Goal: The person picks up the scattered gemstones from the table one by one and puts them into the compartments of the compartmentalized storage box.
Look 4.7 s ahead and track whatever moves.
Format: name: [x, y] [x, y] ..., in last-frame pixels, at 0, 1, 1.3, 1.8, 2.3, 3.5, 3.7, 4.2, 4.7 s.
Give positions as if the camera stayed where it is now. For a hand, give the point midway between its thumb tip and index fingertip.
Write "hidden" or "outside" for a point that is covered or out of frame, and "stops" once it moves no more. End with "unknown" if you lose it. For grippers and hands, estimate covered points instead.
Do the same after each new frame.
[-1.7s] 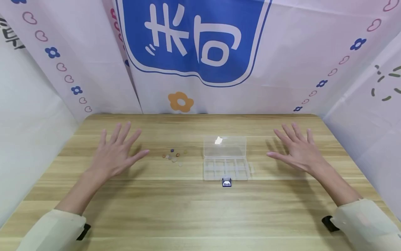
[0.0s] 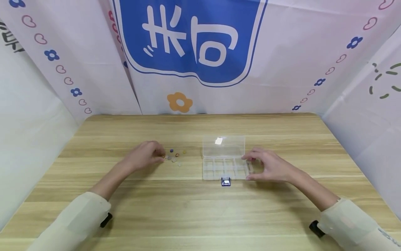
pale pink gemstone: [166, 157] [165, 157] [166, 157] [166, 157] [174, 155] [203, 155] [207, 155] [220, 156] [227, 154]
left hand: [160, 157] [159, 157] [159, 157] [161, 154] [169, 153] [198, 154] [202, 155] [215, 156] [221, 154]

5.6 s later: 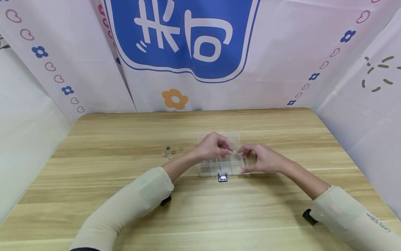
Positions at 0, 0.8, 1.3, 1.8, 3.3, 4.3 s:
left hand: [226, 153] [230, 156] [230, 156] [225, 157] [167, 143] [162, 146]

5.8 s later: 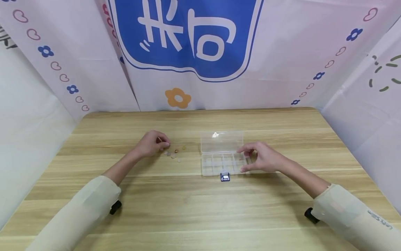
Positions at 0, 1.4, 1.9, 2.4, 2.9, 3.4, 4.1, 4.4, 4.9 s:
dark blue gemstone: [169, 145] [179, 145] [184, 146] [186, 146] [188, 147] [193, 146] [200, 147] [202, 148] [210, 151]
left hand: [164, 145] [174, 145] [179, 147] [180, 147] [182, 148] [187, 146] [195, 148] [196, 149] [204, 152]

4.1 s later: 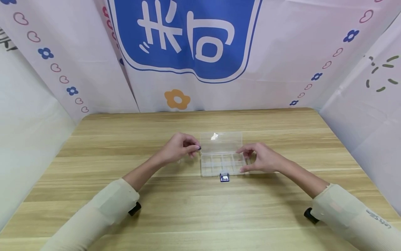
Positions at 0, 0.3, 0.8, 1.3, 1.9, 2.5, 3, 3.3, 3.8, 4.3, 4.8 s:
dark blue gemstone: [200, 148] [202, 148] [209, 152] [216, 153] [222, 153] [230, 154] [235, 158] [237, 160] [239, 163] [238, 168] [238, 168]
left hand: [194, 149] [196, 150] [203, 153] [210, 154] [216, 154] [224, 156] [229, 159] [231, 161] stops

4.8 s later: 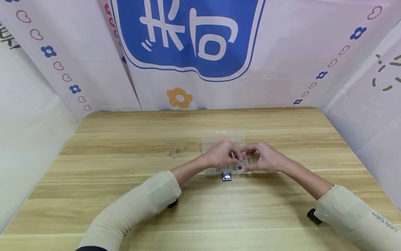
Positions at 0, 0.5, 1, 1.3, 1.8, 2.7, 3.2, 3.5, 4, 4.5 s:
left hand: [235, 163] [230, 159] [218, 157] [212, 157] [197, 154] [176, 158] [177, 160] [176, 160] [176, 157] [179, 154]

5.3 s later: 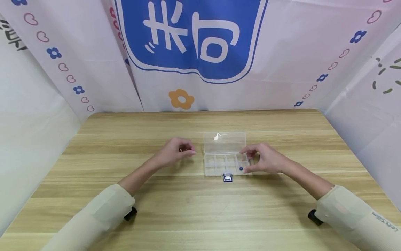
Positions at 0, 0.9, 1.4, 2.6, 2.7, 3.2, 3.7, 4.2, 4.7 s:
clear gemstone: [195, 153] [207, 151] [212, 150] [220, 152] [221, 152] [225, 154] [228, 154] [231, 155] [232, 156]
left hand: [189, 154] [200, 152] [206, 151] [214, 153] [215, 154] [219, 155] [223, 155] [225, 156] [226, 156]

